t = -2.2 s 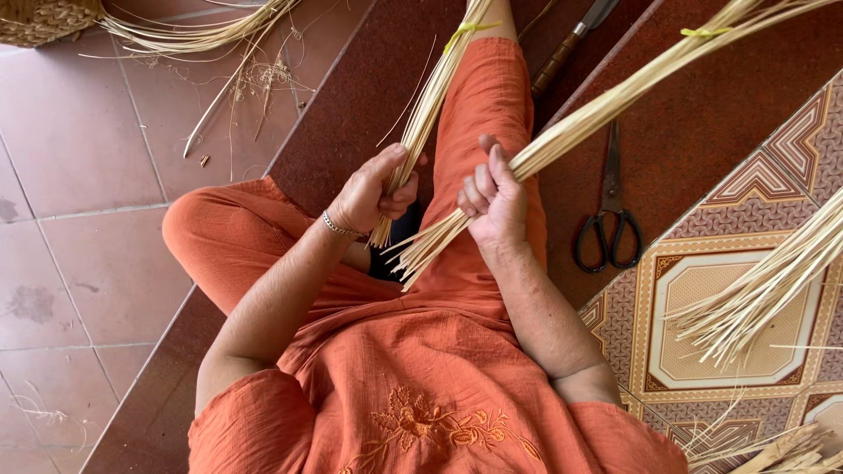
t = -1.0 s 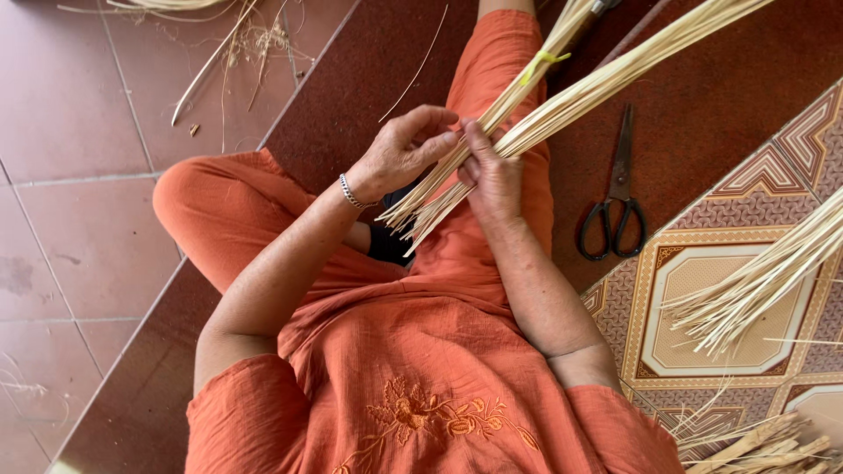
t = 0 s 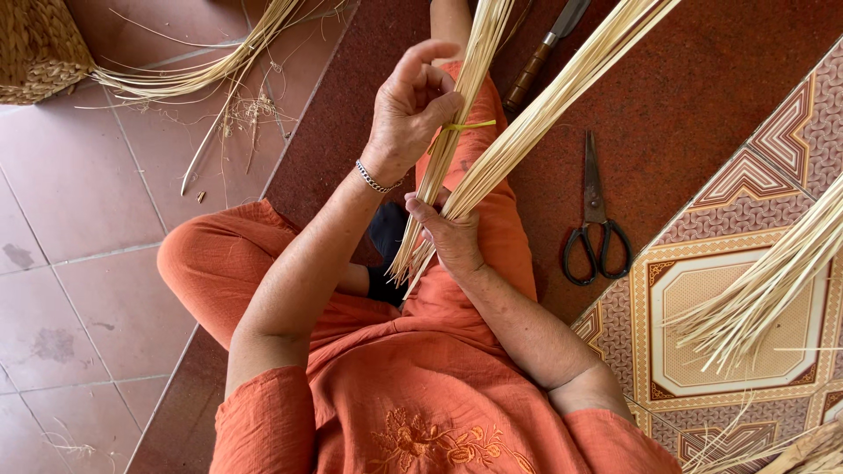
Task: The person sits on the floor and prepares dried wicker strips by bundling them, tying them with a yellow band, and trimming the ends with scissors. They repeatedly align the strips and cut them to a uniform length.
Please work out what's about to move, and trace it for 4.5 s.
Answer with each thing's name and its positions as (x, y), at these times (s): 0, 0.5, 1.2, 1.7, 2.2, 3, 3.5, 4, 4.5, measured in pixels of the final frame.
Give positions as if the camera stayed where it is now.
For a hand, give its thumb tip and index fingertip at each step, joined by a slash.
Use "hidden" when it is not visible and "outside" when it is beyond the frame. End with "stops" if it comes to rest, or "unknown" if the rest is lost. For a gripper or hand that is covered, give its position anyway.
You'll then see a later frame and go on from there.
wicker strip bundle: (450, 132) (444, 126) (448, 129) (455, 135) (466, 153) (457, 142) (462, 135) (471, 85) (460, 90)
wicker strip bundle: (527, 129) (522, 121) (514, 126) (504, 133) (505, 146) (493, 127) (486, 121) (489, 84) (483, 86)
yellow tie band: (454, 128) (442, 134) (449, 122) (463, 115) (500, 100) (488, 62) (478, 62) (495, 38) (480, 46)
left hand: (462, 98)/(458, 53) (460, 63)/(452, 59) (434, 1)/(439, 17) unknown
right hand: (412, 203)/(413, 197) (403, 205)/(405, 201) (410, 201)/(407, 201) (425, 189)/(416, 192) (459, 161)/(450, 171) (462, 129)/(452, 138) (473, 119)/(446, 139) (468, 76)/(443, 106) (449, 90)/(429, 128)

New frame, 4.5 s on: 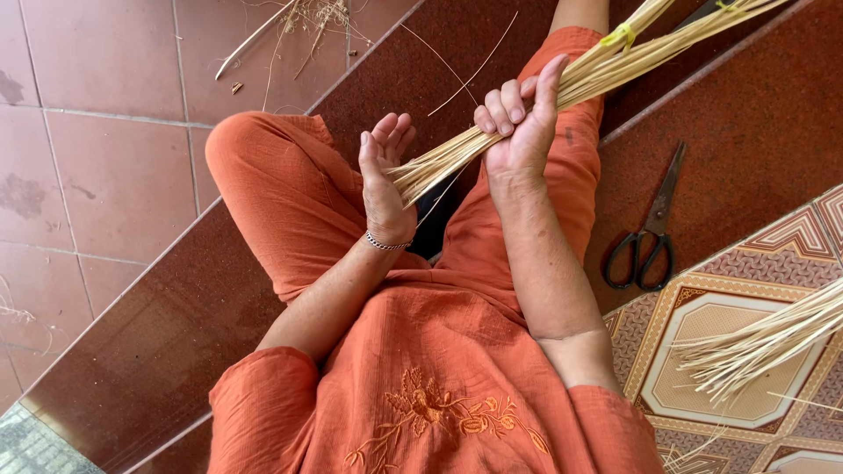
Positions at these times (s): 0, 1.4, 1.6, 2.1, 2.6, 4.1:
wicker strip bundle: (580, 72) (501, 122) (489, 121) (482, 137) (461, 192) (469, 229)
wicker strip bundle: (606, 76) (532, 115) (518, 113) (531, 125) (508, 193) (473, 238)
yellow tie band: (622, 34) (482, 130) (432, 149) (334, 185) (276, 209) (417, 213)
left hand: (361, 135)/(395, 114) (345, 211)/(334, 220) (294, 219)/(280, 217) (266, 173)/(248, 160) (250, 139)/(224, 108) (533, 253)/(547, 240)
right hand: (567, 68)/(529, 101) (635, 32)/outside outside outside (819, 209)/(751, 202) (608, 274)/(606, 242)

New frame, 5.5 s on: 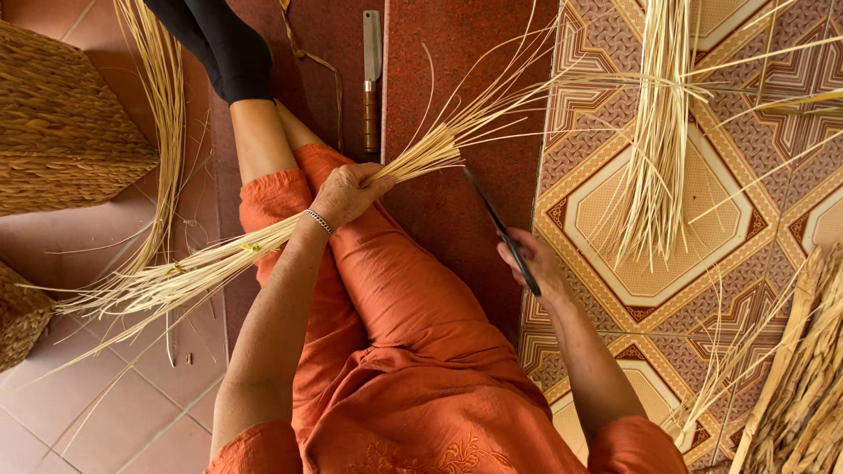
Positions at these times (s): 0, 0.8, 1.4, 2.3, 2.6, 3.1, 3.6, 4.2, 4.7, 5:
wicker strip bundle: (296, 224) (296, 229) (285, 238) (278, 240) stops
wicker strip bundle: (287, 233) (283, 238) (271, 247) (265, 248) stops
black scissors: (503, 232) (496, 210) (502, 218) (480, 221) stops
yellow tie band: (178, 269) (177, 251) hidden hidden hidden hidden hidden hidden hidden hidden
left hand: (392, 181)/(388, 175) (398, 200)/(395, 194) (389, 203)/(392, 209) (391, 208)/(391, 215) (390, 205)/(389, 215) (390, 213)/(390, 217) (389, 215)/(389, 228) stops
right hand: (499, 250)/(503, 233) (507, 225)/(493, 196) (516, 241)/(496, 207) (484, 230)/(468, 228) (471, 240)/(471, 234) (495, 239)/(475, 232) (484, 236)/(475, 240) (469, 242)/(466, 232) (481, 231)/(469, 234) (476, 235)/(470, 239)

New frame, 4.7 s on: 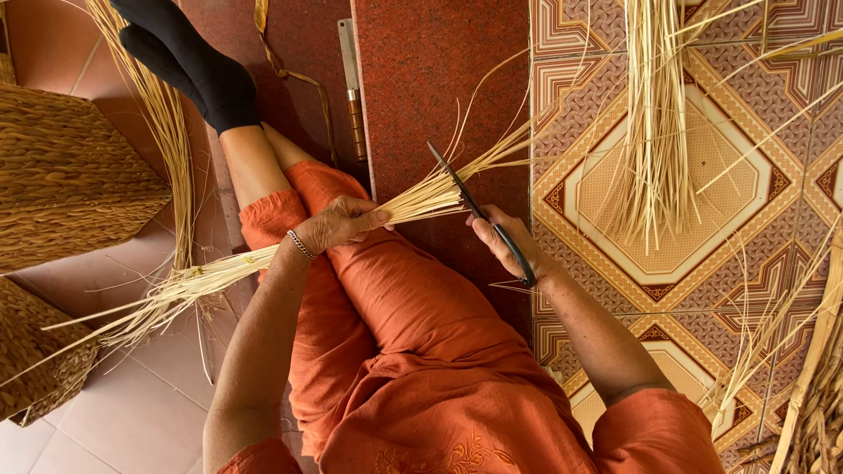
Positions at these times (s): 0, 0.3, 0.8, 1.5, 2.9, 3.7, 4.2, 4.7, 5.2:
wicker strip bundle: (277, 253) (276, 252) (276, 254) (276, 251) (257, 126) (339, 228) (352, 213) (354, 225) (346, 242)
wicker strip bundle: (265, 261) (265, 262) (264, 260) (264, 261) (182, 182) (269, 299) (300, 253) (320, 237) (274, 306)
black scissors: (476, 211) (478, 214) (474, 210) (493, 217) (429, 173) hidden hidden (364, 214) (364, 214)
left hand: (386, 213)/(388, 229) (385, 213)/(387, 229) (387, 220)/(391, 232) (386, 209)/(389, 224) (281, 130)/(281, 141) (298, 210)/(322, 221) (355, 246)/(345, 245) (359, 246)/(342, 235) (279, 289)/(279, 290)
right hand: (481, 220)/(472, 224) (477, 225)/(474, 229) (484, 219)/(465, 214) (505, 235)/(489, 214) (431, 188)/(435, 159) (362, 168)/(356, 170) (365, 172)/(350, 148) (345, 200)/(344, 204) (355, 193)/(364, 204)

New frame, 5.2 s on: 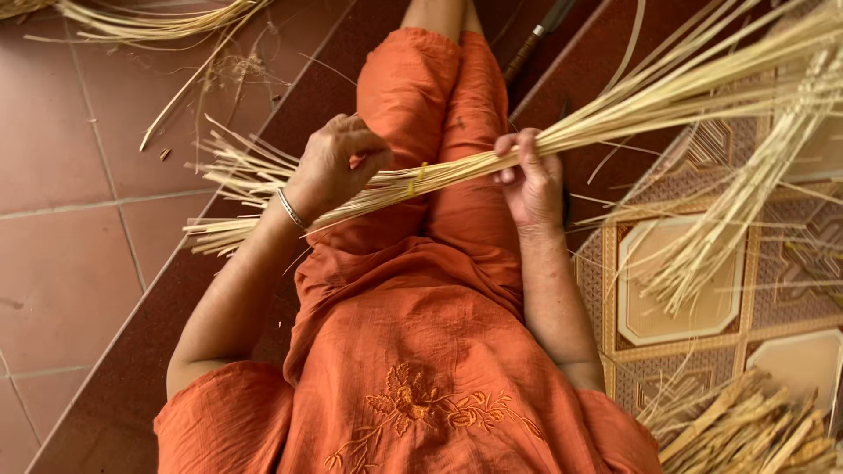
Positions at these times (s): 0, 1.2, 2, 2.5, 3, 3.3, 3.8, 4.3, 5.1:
wicker strip bundle: (474, 165) (488, 152) (488, 132) (479, 133) (479, 125) (490, 122) (502, 138) (490, 148) (522, 156)
wicker strip bundle: (494, 163) (536, 163) (514, 152) (500, 183) (487, 184) (498, 185) stops
yellow tie band: (418, 179) hidden (430, 164) (422, 160) (428, 157) (431, 155) hidden hidden hidden
left hand: (386, 152)/(382, 152) (426, 168)/(433, 163) (432, 160)/(436, 156) (428, 165)/(436, 154) (436, 150)/(436, 143) (418, 153)/(422, 149) (420, 169)/(428, 155) (381, 168)/(382, 158) (333, 157)/(331, 148)
right hand: (528, 136)/(519, 149) (551, 118)/(537, 129) (538, 132)/(538, 127) (527, 163)/(525, 164) (540, 164)/(518, 173) (542, 200)/(531, 217) (549, 114)/(525, 105) (585, 119)/(567, 127) (684, 137)/(667, 140)

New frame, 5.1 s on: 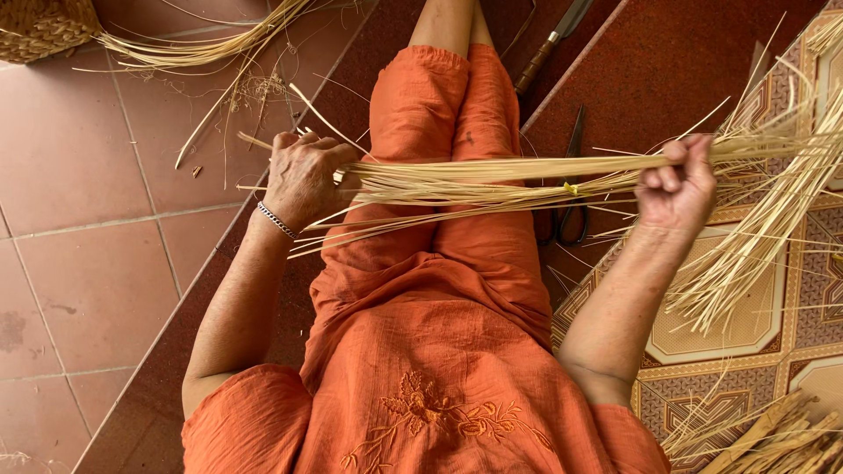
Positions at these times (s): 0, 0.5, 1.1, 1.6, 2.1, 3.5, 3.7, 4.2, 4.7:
wicker strip bundle: (540, 167) (561, 169) (541, 237) (513, 226) (506, 139) (453, 118) (451, 116) (456, 111) (446, 130)
wicker strip bundle: (507, 198) (507, 198) (507, 198) (529, 214) (561, 163) (536, 178) (533, 179) (531, 181) (526, 181)
yellow tie band: hidden (249, 89) (200, 160) (162, 215) stops
left hand: (349, 173)/(347, 164) (268, 113)/(268, 110) (301, 203)/(289, 148) (443, 228)/(463, 188) (439, 193)/(431, 195) (390, 178)/(389, 190) (393, 182)/(404, 182) (374, 197)/(378, 200) (381, 199)/(384, 200)
right hand: (720, 143)/(701, 146) (686, 165)/(673, 171) (562, 228)/(549, 234) (539, 222)/(529, 232) (551, 192)/(544, 186) (536, 176)/(542, 159) (549, 172)/(560, 156) (572, 179)/(588, 135) (545, 180)/(555, 162)

